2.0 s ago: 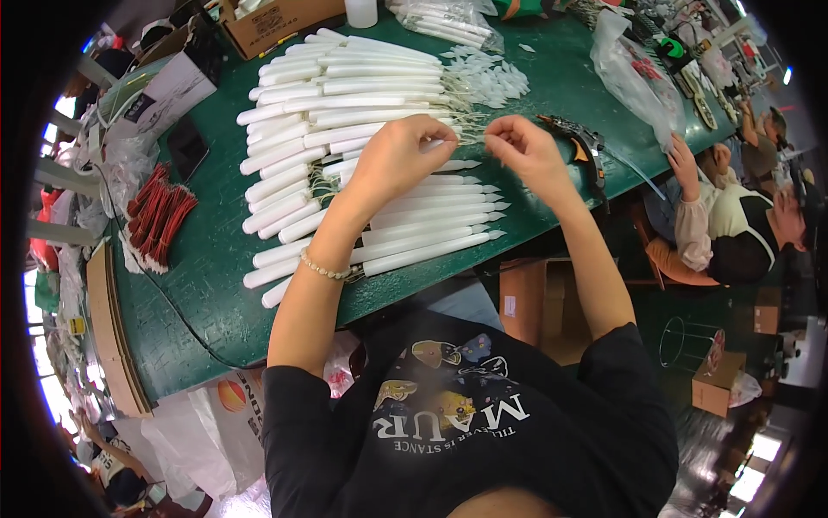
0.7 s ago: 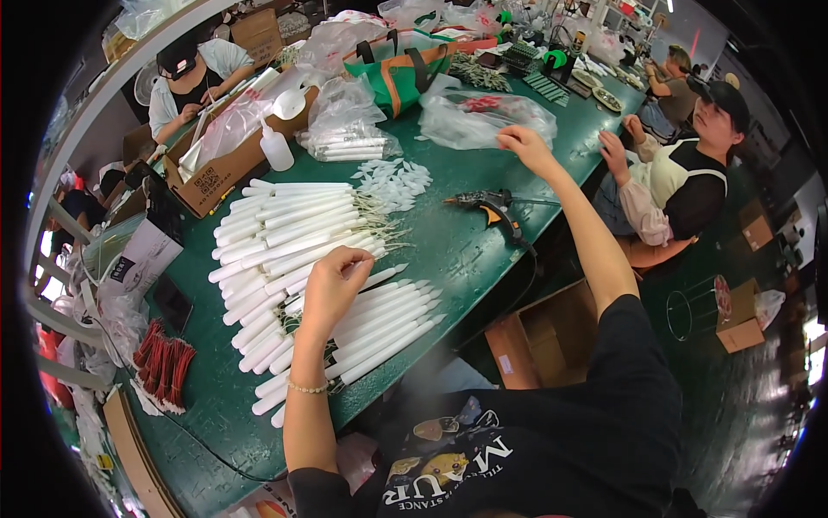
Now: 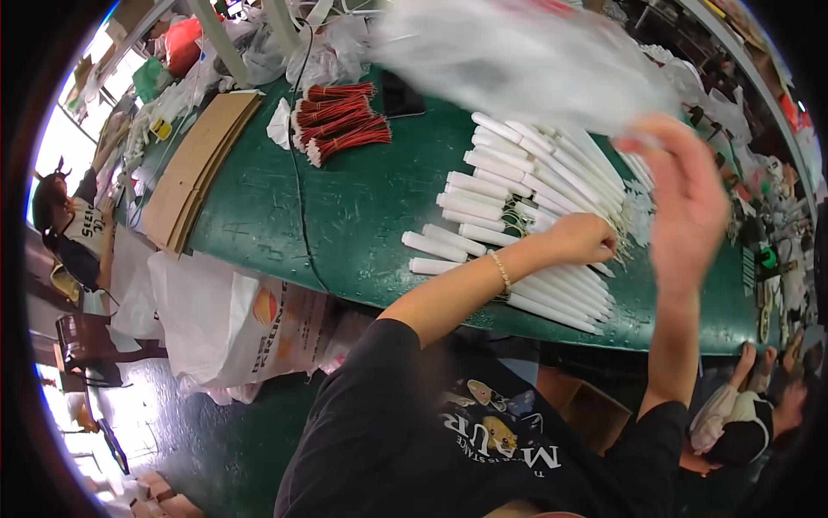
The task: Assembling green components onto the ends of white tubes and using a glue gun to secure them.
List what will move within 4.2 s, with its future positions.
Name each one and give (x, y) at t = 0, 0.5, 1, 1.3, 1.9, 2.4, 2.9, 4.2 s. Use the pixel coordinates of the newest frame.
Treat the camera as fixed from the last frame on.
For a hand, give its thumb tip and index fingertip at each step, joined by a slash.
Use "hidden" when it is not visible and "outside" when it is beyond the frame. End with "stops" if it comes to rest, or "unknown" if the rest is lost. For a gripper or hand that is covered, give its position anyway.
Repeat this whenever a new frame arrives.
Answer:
clear plastic bag with red wires: (517, 58) (339, 145) (404, 145) stops
translucent flame-shaped tip: hidden hidden (631, 248) (632, 281) (637, 288) (633, 297) (622, 252) (618, 256)
left hand: (611, 253)/(609, 250) (597, 240)/(595, 236) (587, 237)/(584, 233) (588, 238)/(584, 234) (603, 241)/(597, 236) (605, 241)/(600, 236) (596, 239)/(592, 235) (608, 247)/(603, 241)
right hand: (656, 151)/(646, 123) (345, 193)/(350, 187) (634, 259)/(629, 247) (636, 284)/(633, 276) (639, 295)/(638, 286) (632, 304)/(631, 294) (625, 257)/(624, 250) (621, 261)/(621, 251)

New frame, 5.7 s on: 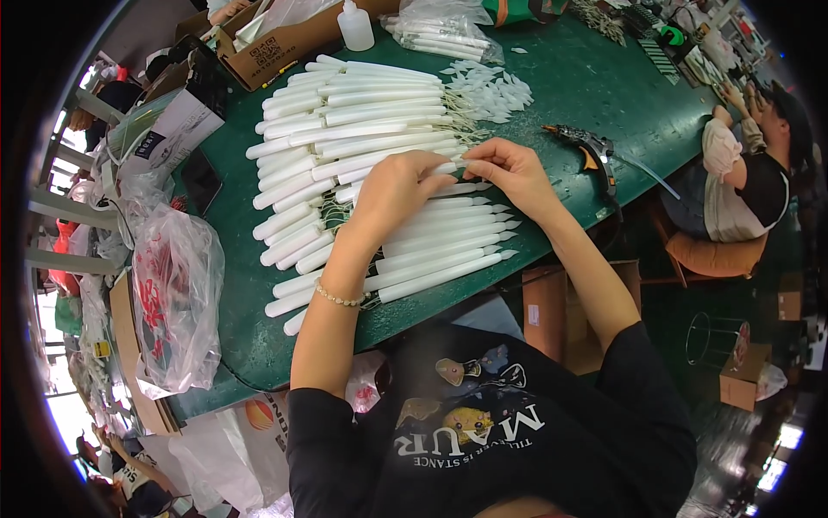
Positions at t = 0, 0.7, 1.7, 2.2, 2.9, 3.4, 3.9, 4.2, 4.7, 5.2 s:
white candle tube: (395, 180) (398, 178) (396, 179) (397, 179) (408, 181) (415, 178) (408, 180) (421, 187) (416, 196) (420, 188)
translucent flame-shaped tip: (462, 163) (468, 162) (460, 162) (463, 161) (468, 164) (471, 167) (471, 167) (485, 172) stops
left hand: (449, 181)/(443, 163) (460, 178)/(450, 169) (453, 174)/(446, 160) (451, 177)/(444, 167) (455, 180)/(452, 163) (411, 194)/(425, 171) (353, 263)/(362, 242) (343, 283)/(348, 268) (340, 284)/(346, 269) (364, 244)/(376, 218)
right hand: (472, 165)/(465, 157) (480, 161)/(475, 158) (471, 162)/(466, 154) (469, 162)/(472, 153) (471, 174)/(482, 171) (493, 181)/(495, 163) (502, 197)/(496, 166) (502, 199)/(496, 166) (511, 220)/(498, 175) (499, 170)/(491, 156)

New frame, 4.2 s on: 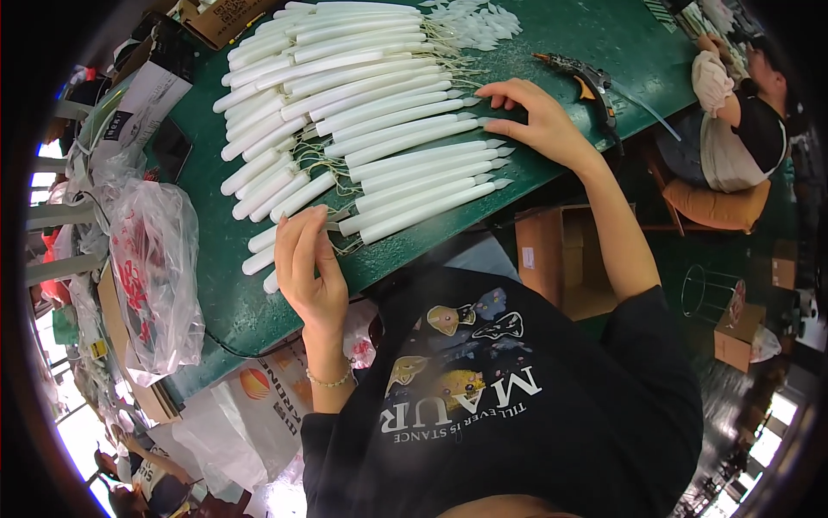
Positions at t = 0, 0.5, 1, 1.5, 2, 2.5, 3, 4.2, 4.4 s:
black and orange glue gun: (583, 76) (583, 76) (583, 76) (583, 76) (583, 76) (583, 76) (582, 80) (516, 34) (557, 65)
white candle tube: hidden (386, 110) (386, 110) (381, 95) (379, 103) (375, 98) (370, 86) (368, 99) (367, 97)
left hand: (321, 230)/(324, 212) (318, 232)/(322, 213) (341, 184)/(352, 154) (390, 123)/(389, 109) (411, 109)/(409, 95) (442, 83)/(437, 67) (440, 68)/(434, 64) (452, 79)/(448, 74) (447, 70)/(442, 67)
right hand: (492, 130)/(484, 95) (503, 152)/(487, 104) (487, 99)/(478, 86) (461, 89)/(463, 81) (461, 90)/(466, 83) (458, 73)/(458, 68) (584, 94)/(608, 88) (501, 74)/(499, 49) (534, 102)/(535, 78)

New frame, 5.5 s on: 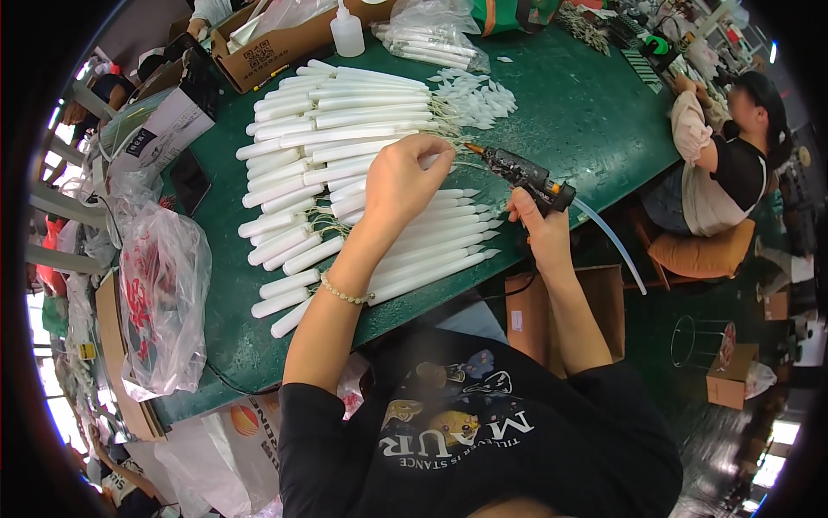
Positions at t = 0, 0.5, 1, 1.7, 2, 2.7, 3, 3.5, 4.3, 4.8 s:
black and orange glue gun: (528, 177) (529, 177) (560, 153) (584, 137) stops
translucent flame-shaped tip: hidden hidden hidden (483, 125) (487, 148) (479, 164) (475, 167) stops
right hand: (516, 189)/(511, 191) (516, 189)/(512, 188) (549, 153)/(546, 171) (488, 130)/(491, 121) (489, 150)/(490, 143) (486, 167)/(478, 160) (487, 167)/(477, 158) (489, 169)/(479, 165) (486, 171)/(476, 166) (481, 169)/(472, 165)

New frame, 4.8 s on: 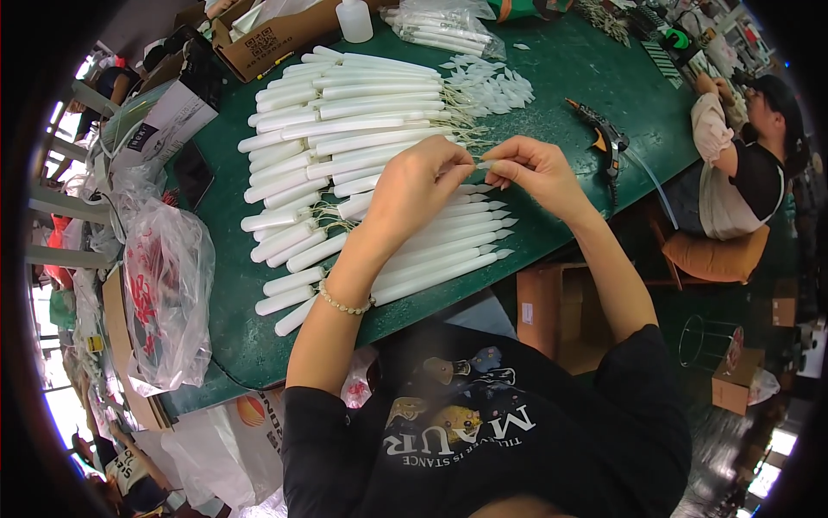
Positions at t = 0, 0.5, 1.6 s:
white candle tube: (397, 176) (399, 172) (424, 161)
left hand: (467, 170)/(465, 165) (453, 165)/(451, 146) (482, 162)/(476, 156)
right hand: (495, 164)/(485, 160) (492, 160)/(482, 155) (500, 142)/(493, 142)

